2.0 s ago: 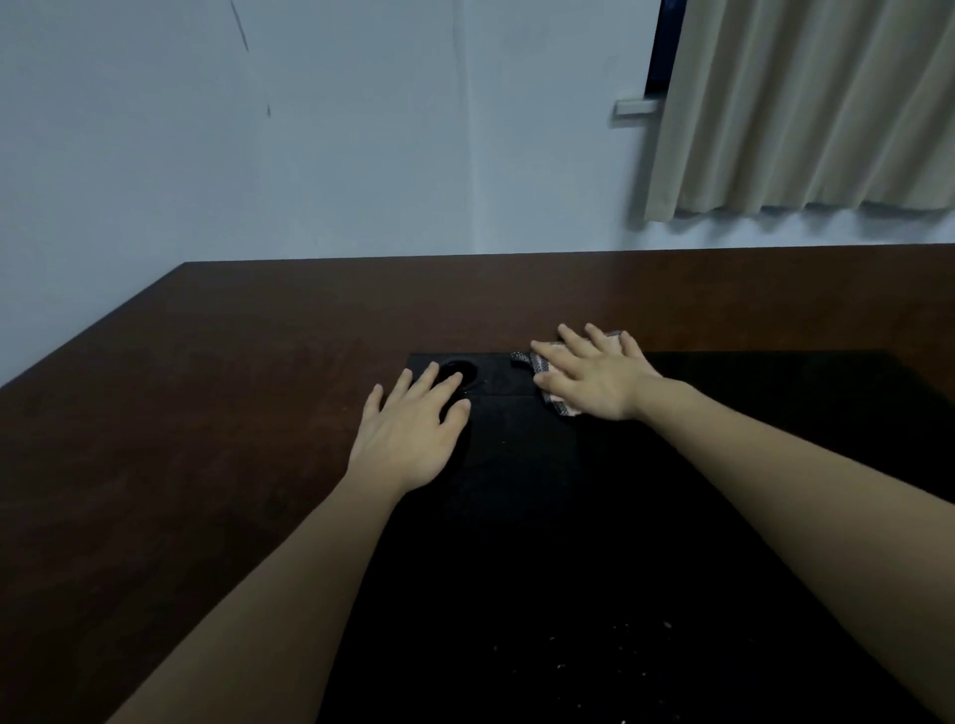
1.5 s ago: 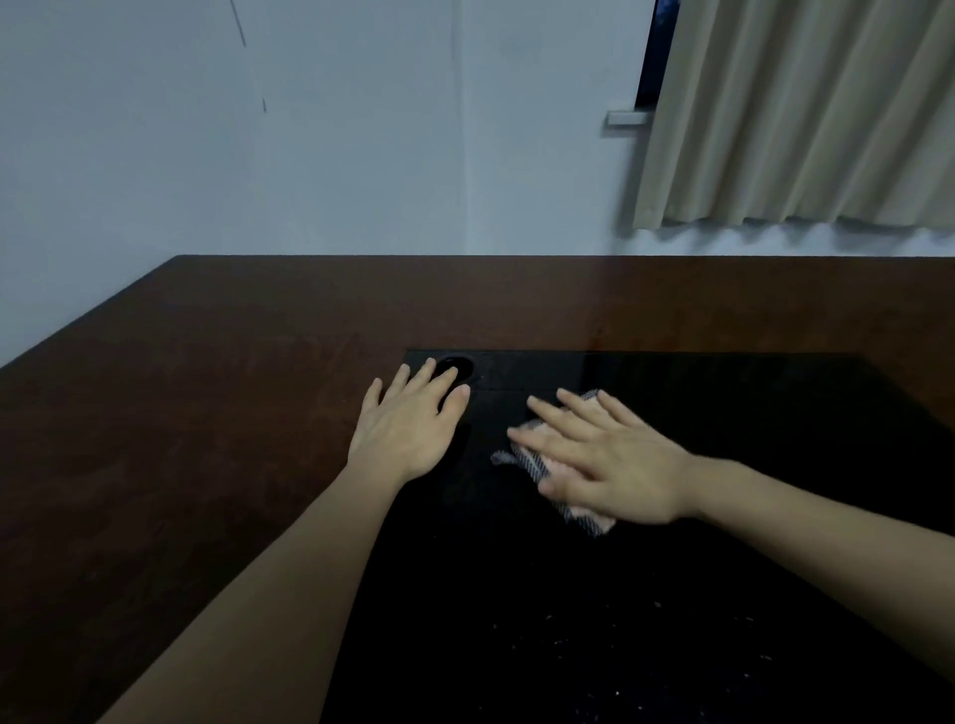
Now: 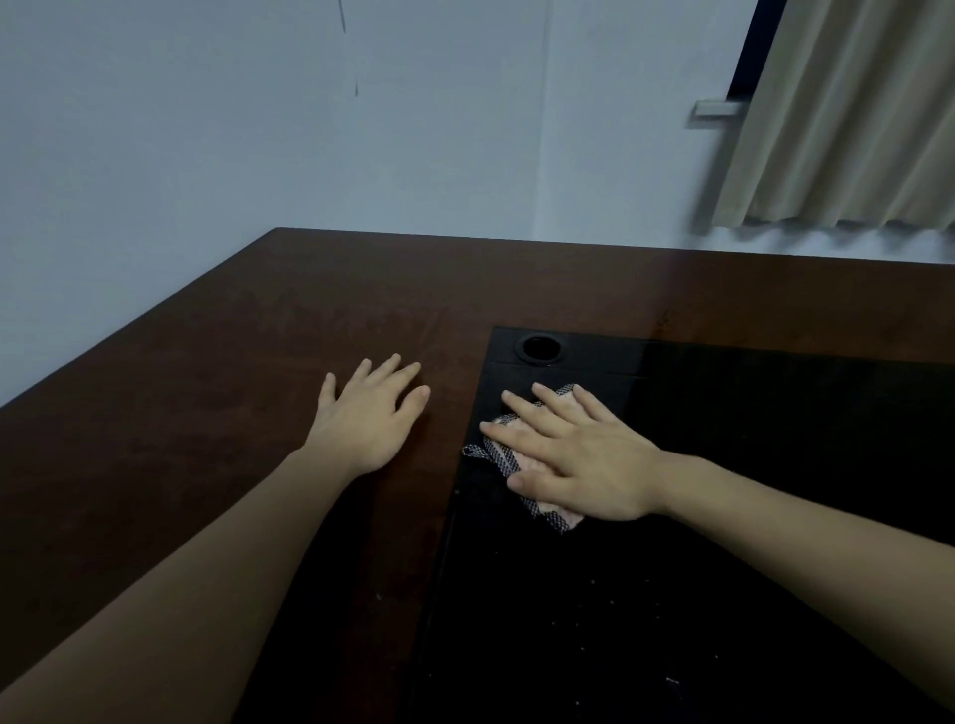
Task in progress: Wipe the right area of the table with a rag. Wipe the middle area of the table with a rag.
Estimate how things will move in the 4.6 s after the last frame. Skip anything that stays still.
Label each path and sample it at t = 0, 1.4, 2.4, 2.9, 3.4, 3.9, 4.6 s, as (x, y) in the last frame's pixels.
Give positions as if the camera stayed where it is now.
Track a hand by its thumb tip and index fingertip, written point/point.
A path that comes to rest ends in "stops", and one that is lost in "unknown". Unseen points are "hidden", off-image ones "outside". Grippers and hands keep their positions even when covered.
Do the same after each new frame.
pale pink rag with striped trim: (546, 457) (457, 436) (467, 414) (484, 409) (397, 417) (388, 349) (379, 346)
left hand: (423, 383)/(417, 358) (369, 391)/(363, 359) (396, 380)/(390, 349) (505, 391)/(504, 353) (425, 418)/(428, 370) (429, 342)/(405, 314) (413, 340)/(399, 315)
right hand: (510, 474)/(484, 418) (417, 450)/(401, 401) (466, 384)/(463, 341) (570, 391)/(563, 351) (493, 371)/(491, 343) stops

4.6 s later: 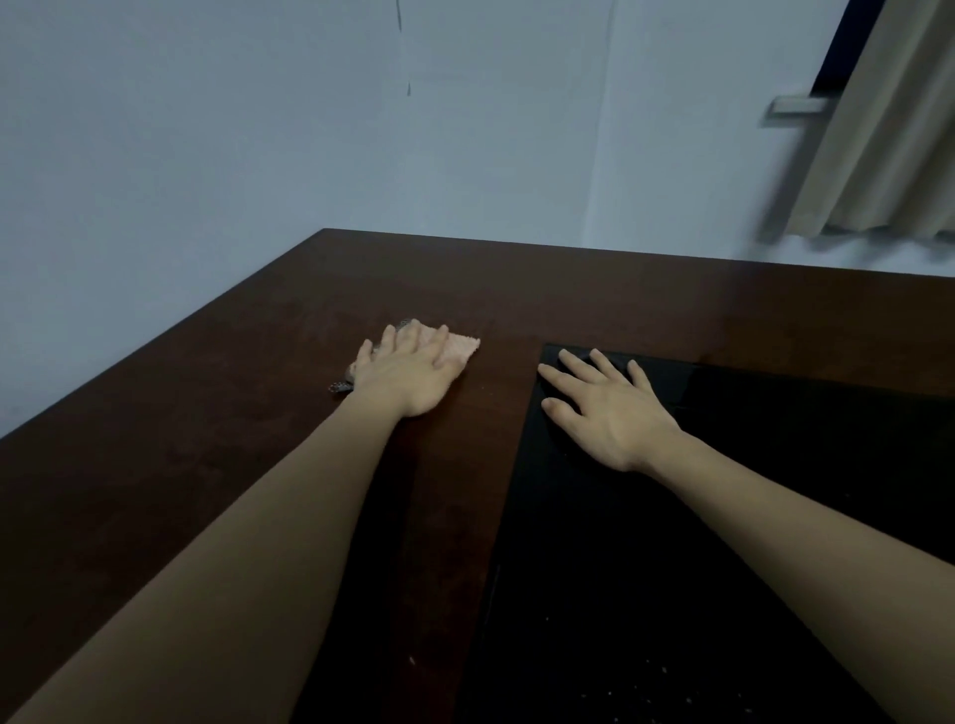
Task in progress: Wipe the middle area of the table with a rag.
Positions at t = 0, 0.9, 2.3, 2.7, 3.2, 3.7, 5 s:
pale pink rag with striped trim: (421, 360) (432, 418) (402, 412) (274, 422) (272, 453) (330, 389) (270, 367)
left hand: (457, 355)/(443, 326) (475, 424)/(467, 376) (445, 417)/(436, 371) (300, 422)/(301, 380) (304, 460)/(316, 406) (367, 391)/(371, 350) (304, 381)/(323, 345)
right hand: (547, 394)/(541, 361) (546, 395)/(540, 362) (546, 394)/(540, 363) (534, 396)/(533, 362) (418, 404)/(420, 370) stops

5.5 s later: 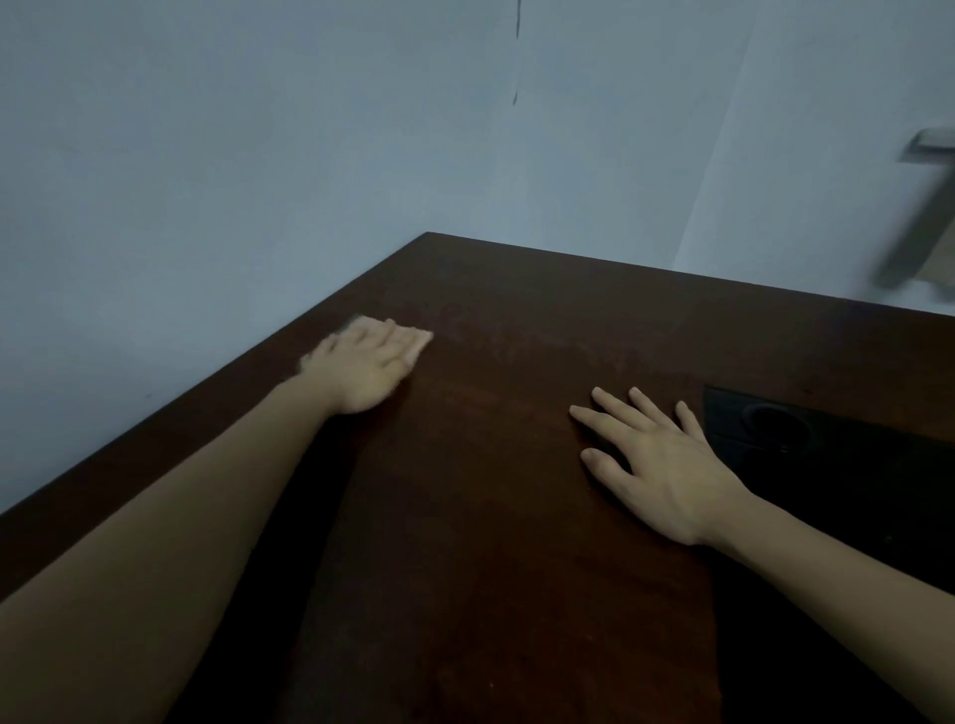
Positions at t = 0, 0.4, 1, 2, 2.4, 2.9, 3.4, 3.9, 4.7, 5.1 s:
pale pink rag with striped trim: (370, 351) (296, 351) (306, 384) (324, 381) (270, 412) (333, 449) (257, 404) (203, 461) (276, 448) (399, 540)
left hand: (416, 353)/(424, 325) (318, 359)/(334, 310) (318, 399)/(352, 346) (365, 382)/(375, 343) (291, 427)/(325, 375) (359, 475)/(397, 421) (301, 412)/(312, 369) (246, 454)/(265, 396) (310, 459)/(336, 401) (455, 577)/(483, 500)

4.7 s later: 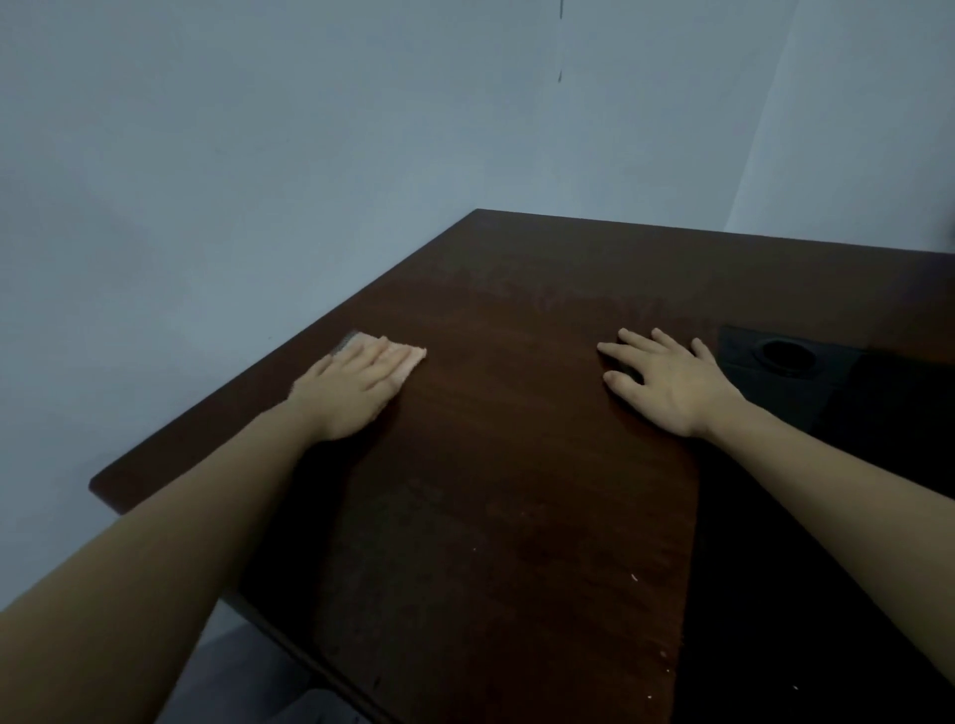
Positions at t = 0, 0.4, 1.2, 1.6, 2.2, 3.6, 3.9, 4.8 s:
pale pink rag with striped trim: (361, 372) (454, 422) (487, 451) (453, 391) (448, 409) (574, 480) (531, 421) (564, 421)
left hand: (386, 381)/(404, 338) (495, 445)/(518, 400) (521, 482)/(548, 431) (499, 404)/(499, 364) (497, 420)/(497, 377) (609, 513)/(639, 461) (587, 446)/(581, 396) (616, 432)/(618, 389)
right hand: (603, 370)/(598, 341) (606, 369)/(600, 342) (607, 372)/(602, 344) (609, 370)/(602, 347) (711, 388)/(704, 359) stops

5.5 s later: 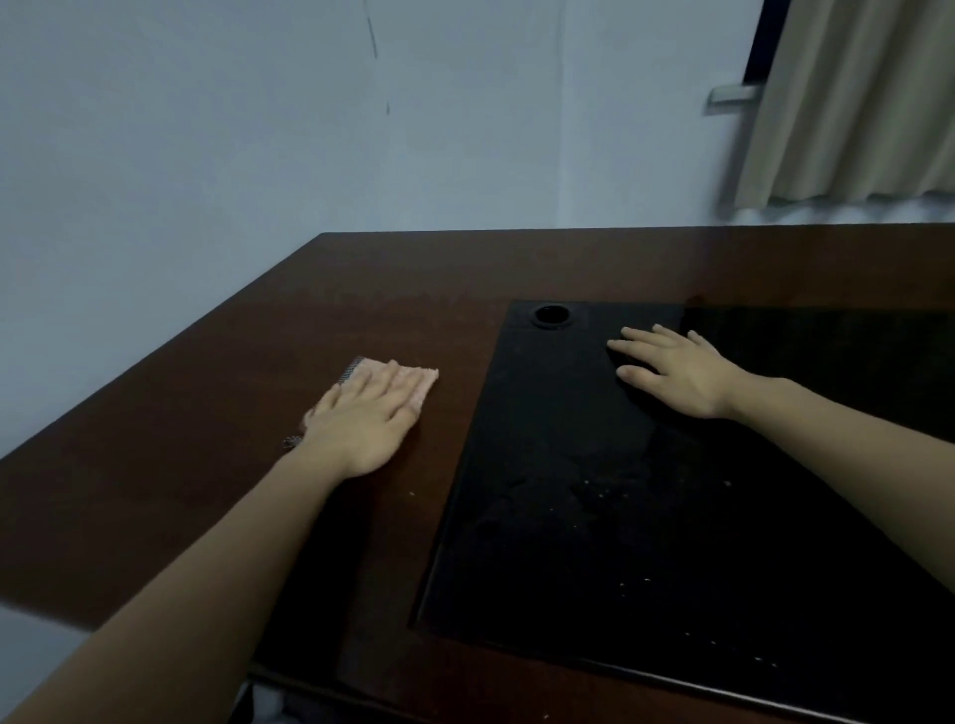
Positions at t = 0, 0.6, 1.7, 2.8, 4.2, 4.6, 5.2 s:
pale pink rag with striped trim: (373, 402) (393, 417) (575, 477) (488, 415) (662, 417) (777, 475) (863, 515)
left hand: (415, 397)/(421, 364) (441, 418)/(450, 383) (622, 507)/(640, 454) (534, 418)/(538, 381) (723, 430)/(712, 389) (842, 503)/(860, 456) (945, 562)/(952, 500)
right hand: (619, 366)/(609, 341) (621, 369)/(610, 343) (620, 368)/(609, 342) (726, 373)/(714, 343) (804, 367)/(786, 344) (904, 416)/(871, 383) (920, 424)/(881, 384)

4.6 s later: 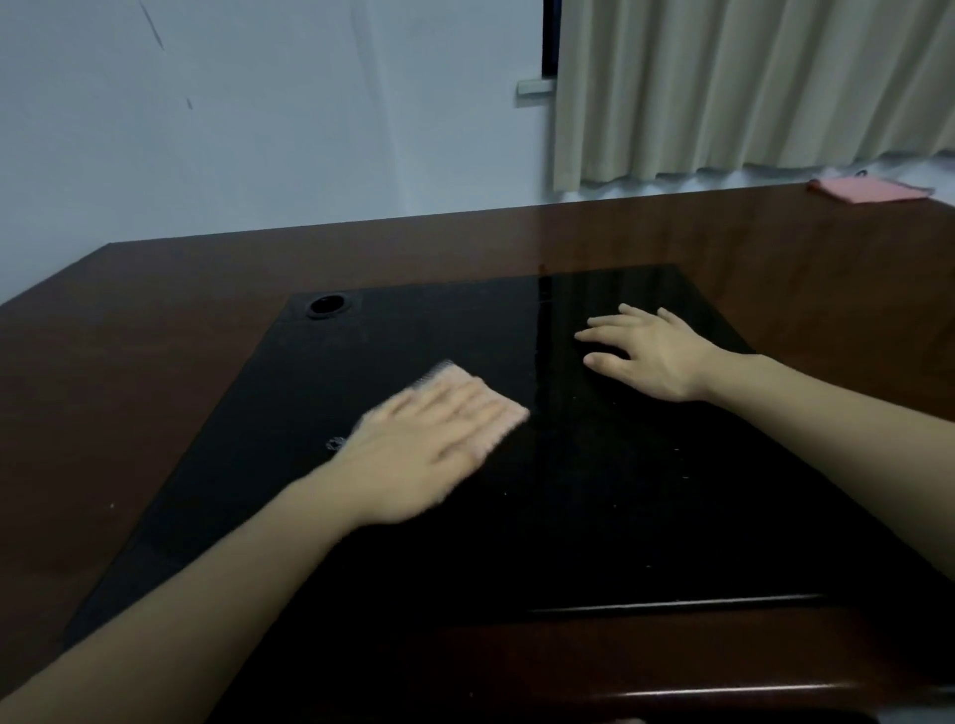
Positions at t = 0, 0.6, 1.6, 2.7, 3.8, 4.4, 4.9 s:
pale pink rag with striped trim: (445, 419) (510, 441) (513, 406) (649, 422) (630, 439) (676, 375) (733, 389)
left hand: (488, 434)/(514, 393) (556, 467)/(577, 416) (559, 425)/(579, 379) (496, 407)/(504, 372) (498, 409)/(505, 369) (498, 409)/(505, 370) (554, 385)/(554, 352)
right hand: (586, 354)/(576, 331) (595, 359)/(581, 331) (608, 339)/(590, 335) (609, 418)/(595, 366) (584, 447)/(562, 386) (632, 375)/(624, 331) (694, 386)/(673, 340)

